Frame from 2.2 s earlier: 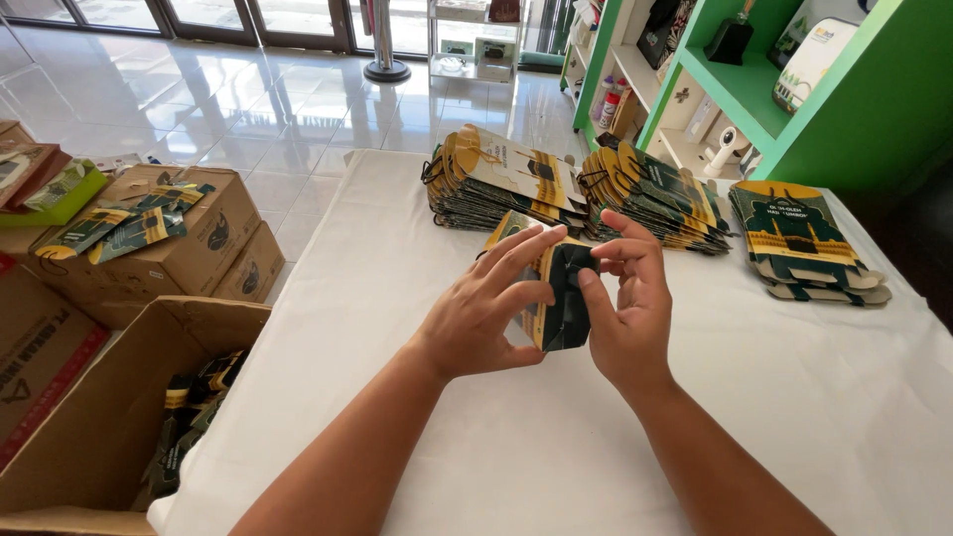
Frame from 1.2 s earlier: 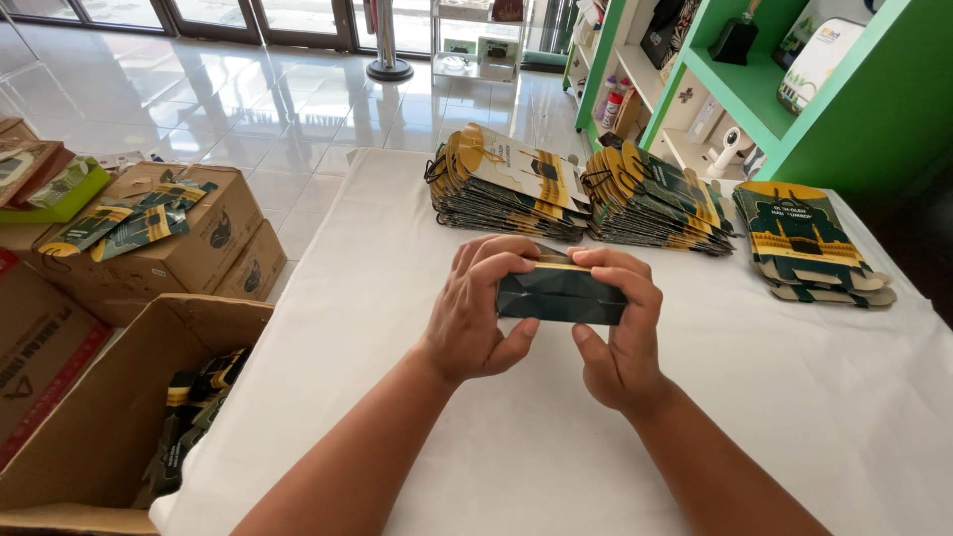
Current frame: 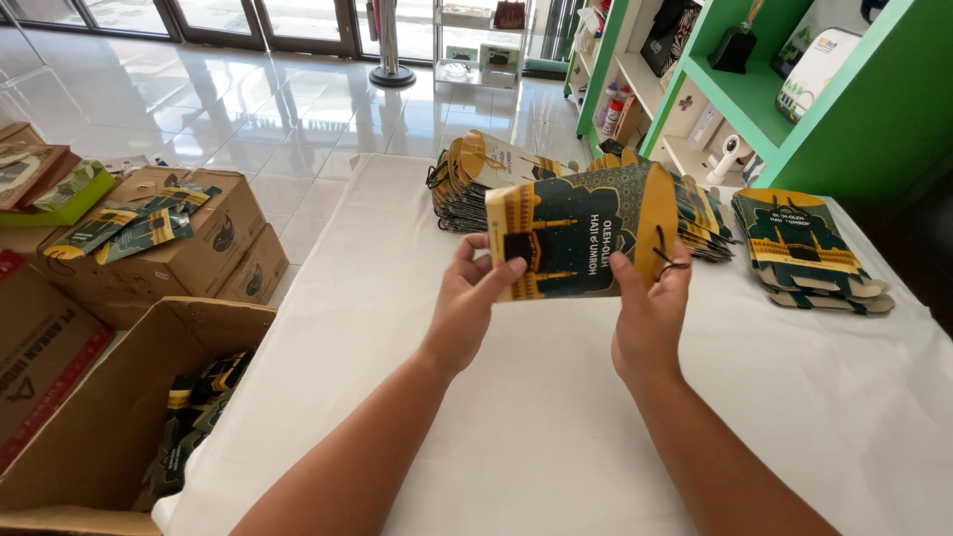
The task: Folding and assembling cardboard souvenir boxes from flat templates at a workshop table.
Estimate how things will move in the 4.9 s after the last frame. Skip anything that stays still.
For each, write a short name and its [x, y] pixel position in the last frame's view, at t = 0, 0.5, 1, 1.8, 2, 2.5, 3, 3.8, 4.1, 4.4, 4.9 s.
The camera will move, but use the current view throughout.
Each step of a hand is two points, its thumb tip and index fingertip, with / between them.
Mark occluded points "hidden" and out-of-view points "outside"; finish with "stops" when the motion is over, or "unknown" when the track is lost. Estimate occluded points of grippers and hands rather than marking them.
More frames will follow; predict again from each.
green and gold cardboard souvenir box: [581, 234] [577, 269] [556, 292] [548, 300] [547, 301] [544, 304] [542, 297] [536, 304] [536, 305] [535, 304] [537, 296]
left hand: [526, 260]/[505, 245] [526, 279]/[449, 204] [568, 351]/[536, 234] [550, 345]/[530, 244] [547, 345]/[531, 245] [547, 352]/[533, 241] [548, 344]/[519, 247] [538, 297]/[536, 273] [524, 293]/[509, 266] [520, 292]/[505, 261] [545, 299]/[506, 245]
right hand: [609, 260]/[656, 231] [603, 265]/[648, 216] [570, 327]/[590, 227] [642, 206]/[650, 196] [656, 168]/[660, 162] [584, 265]/[557, 272] [581, 284]/[578, 238] [565, 301]/[557, 276] [578, 294]/[579, 265] [580, 294]/[583, 259] [546, 314]/[570, 275]

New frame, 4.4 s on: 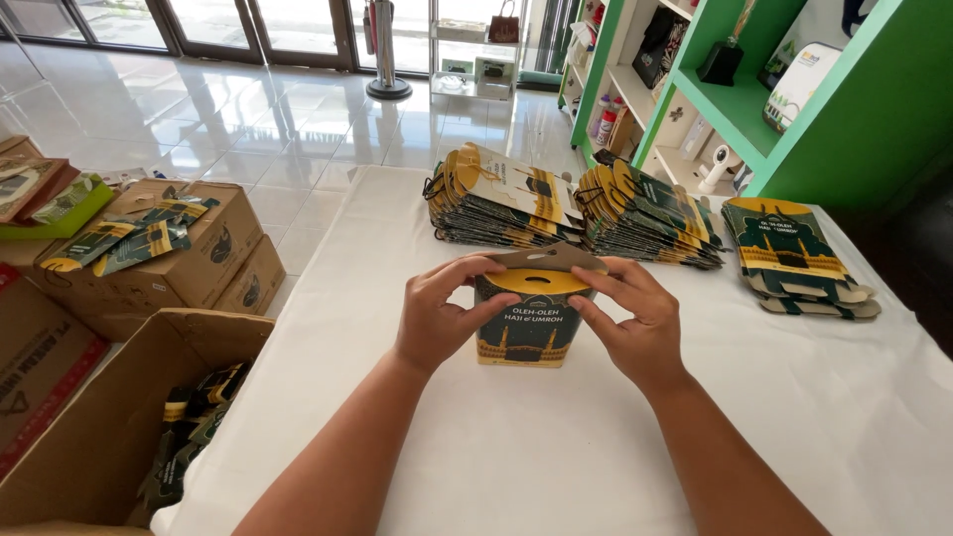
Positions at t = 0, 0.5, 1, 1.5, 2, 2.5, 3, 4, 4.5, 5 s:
green and gold cardboard souvenir box: [530, 310] [533, 302] [525, 310] [534, 315] [544, 297] [545, 307] [541, 305] [530, 303] [538, 300] [520, 279]
left hand: [516, 298]/[501, 268] [540, 304]/[502, 253] [535, 311]/[528, 267] [534, 301]/[526, 272] [507, 277]/[521, 275] [525, 277]/[526, 291] [499, 264]/[529, 285] [539, 326]/[536, 285] [539, 325]/[520, 304] [515, 278]/[473, 245]
right hand: [574, 300]/[577, 266] [542, 320]/[565, 281] [546, 312]/[559, 281] [564, 306]/[549, 280] [610, 279]/[560, 265] [581, 277]/[559, 287] [592, 272]/[554, 283] [555, 301]/[550, 299] [569, 297]/[561, 298] [539, 312]/[615, 228]

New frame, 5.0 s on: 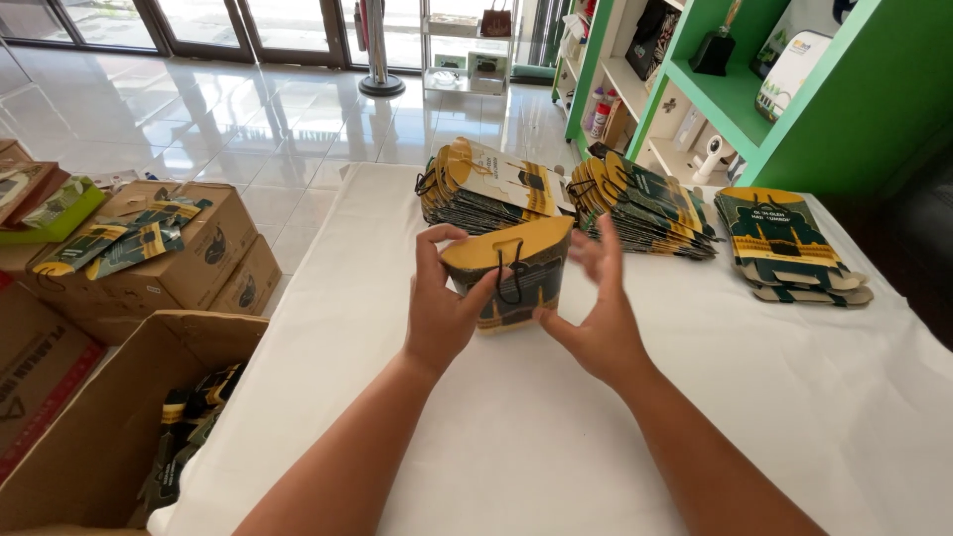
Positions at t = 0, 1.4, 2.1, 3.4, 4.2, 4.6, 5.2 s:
green and gold cardboard souvenir box: [511, 274] [549, 284] [523, 243] hidden hidden hidden hidden
green and gold cardboard souvenir box: [777, 235] [777, 235] [777, 235] [777, 235] [777, 235] [785, 228] [859, 100]
left hand: [506, 273]/[462, 241] [530, 291]/[526, 257] [515, 303]/[476, 244] [358, 243]/[347, 220] [555, 332]/[556, 304] [554, 332]/[555, 305] [538, 283]/[536, 291]
right hand: [530, 307]/[605, 221] [578, 273]/[568, 250] [599, 272]/[542, 289] [575, 288]/[541, 318] [788, 203]/[791, 214] [750, 241]/[789, 236] [870, 156]/[887, 157]

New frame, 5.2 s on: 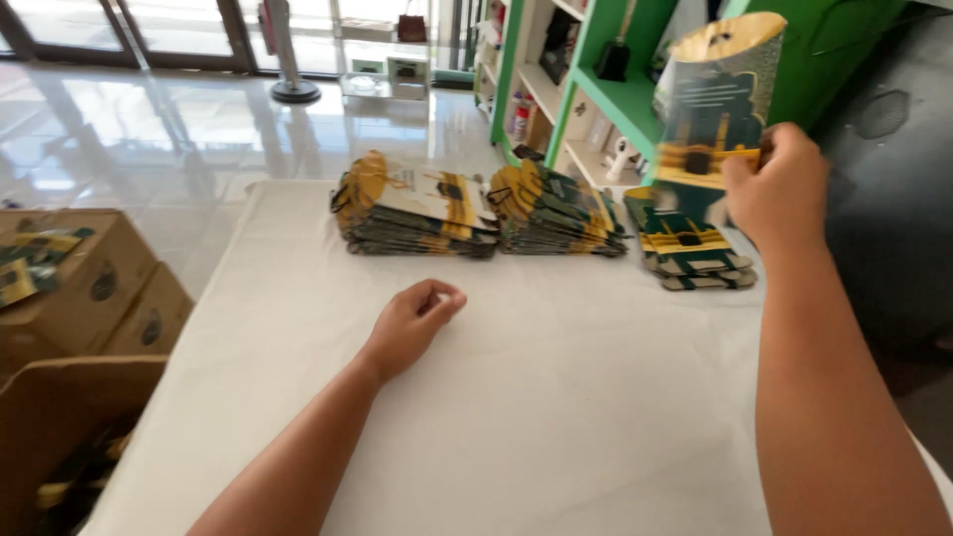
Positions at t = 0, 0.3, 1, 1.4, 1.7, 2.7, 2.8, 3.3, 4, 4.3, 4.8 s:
green and gold cardboard souvenir box: [718, 116] [484, 243] [457, 277] [443, 294] [446, 311] [466, 309] [465, 308] [455, 333] [451, 333] [439, 338] [447, 317]
left hand: [460, 297]/[460, 304] [413, 271]/[431, 279] [365, 301]/[368, 274] [424, 309]/[408, 278] [465, 353]/[402, 256] [478, 369]/[416, 267] [483, 372]/[419, 263] [438, 332]/[435, 308] [410, 323]/[423, 319] [388, 301]/[402, 287] [438, 348]/[444, 335]
right hand: [737, 160]/[751, 161] [532, 275]/[530, 263] [492, 300]/[477, 307] [474, 308]/[467, 276] [454, 333]/[453, 268] [488, 312]/[489, 273] [489, 312]/[487, 278] [480, 328]/[480, 286] [504, 316]/[494, 304] [487, 349]/[502, 299] [465, 359]/[489, 313]

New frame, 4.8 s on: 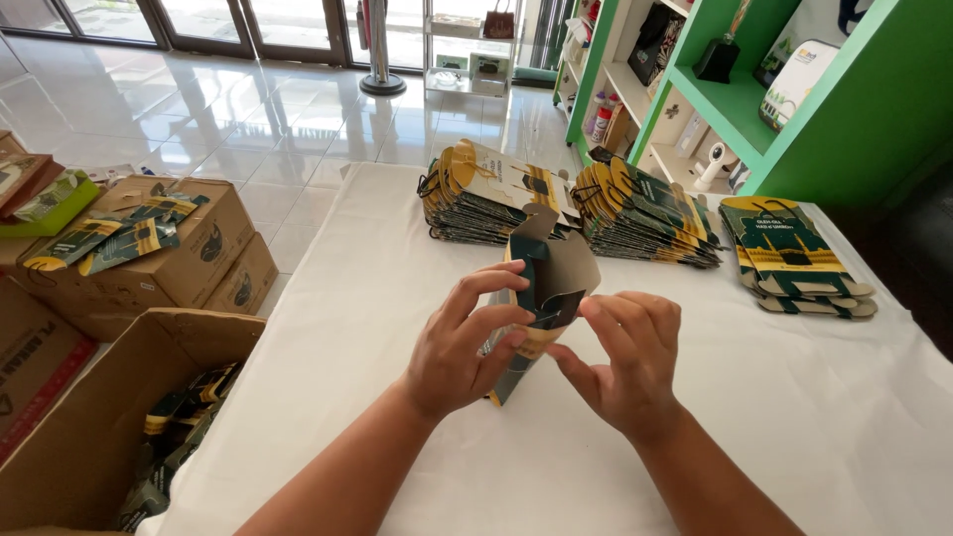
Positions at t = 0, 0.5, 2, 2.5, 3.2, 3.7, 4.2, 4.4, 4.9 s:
green and gold cardboard souvenir box: [533, 305] [529, 307] [541, 289] [554, 292] [541, 295] [538, 301] [541, 299] [547, 301] [553, 295]
left hand: [523, 335]/[529, 322] [517, 337]/[526, 326] [505, 307]/[502, 246] [545, 346]/[554, 296] [552, 354]/[552, 321] [547, 358]/[545, 340] [542, 351]/[542, 334] [538, 336]/[521, 298] [524, 314]/[524, 273]
right hand: [546, 350]/[581, 305] [552, 341]/[556, 311] [587, 299]/[598, 280] [561, 329]/[565, 289] [555, 339]/[563, 323] [563, 343]/[557, 323] [582, 348]/[555, 328] [572, 372]/[531, 327] [577, 305]/[571, 289]

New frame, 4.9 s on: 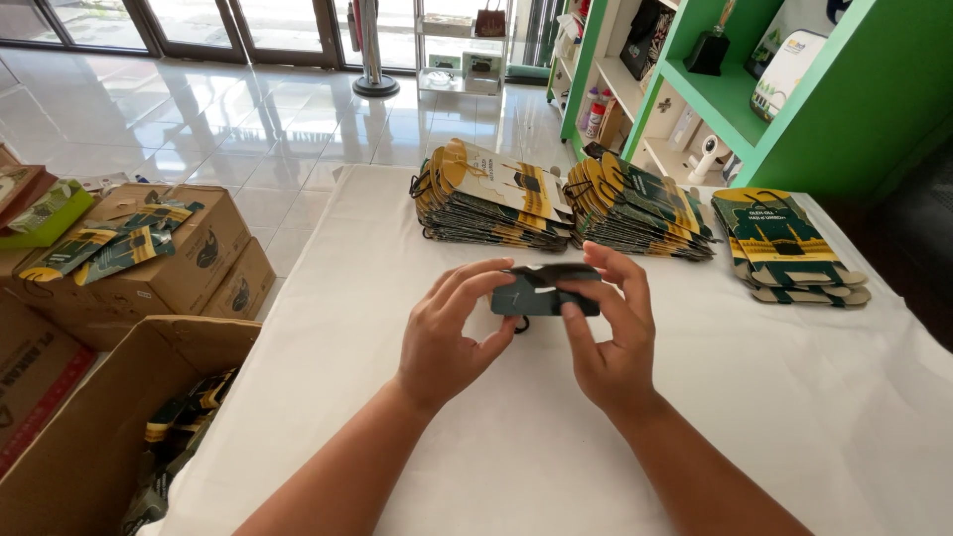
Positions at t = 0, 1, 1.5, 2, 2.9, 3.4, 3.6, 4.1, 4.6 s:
green and gold cardboard souvenir box: [543, 292] [552, 302] [554, 303] [555, 303] [526, 304] [510, 294] [508, 294] [526, 283] [517, 282]
left hand: [515, 312]/[513, 271] [530, 333]/[509, 324] [529, 330]/[509, 326] [531, 331]/[509, 326] [533, 326]/[535, 306] [518, 313]/[517, 304] [518, 311]/[514, 306] [503, 302]/[490, 272] [493, 294]/[462, 256]
right hand: [568, 301]/[562, 285] [551, 312]/[561, 320] [551, 312]/[560, 324] [551, 311]/[561, 323] [541, 317]/[542, 298] [532, 328]/[533, 296] [530, 327]/[528, 300] [560, 309]/[569, 274] [551, 318]/[593, 252]

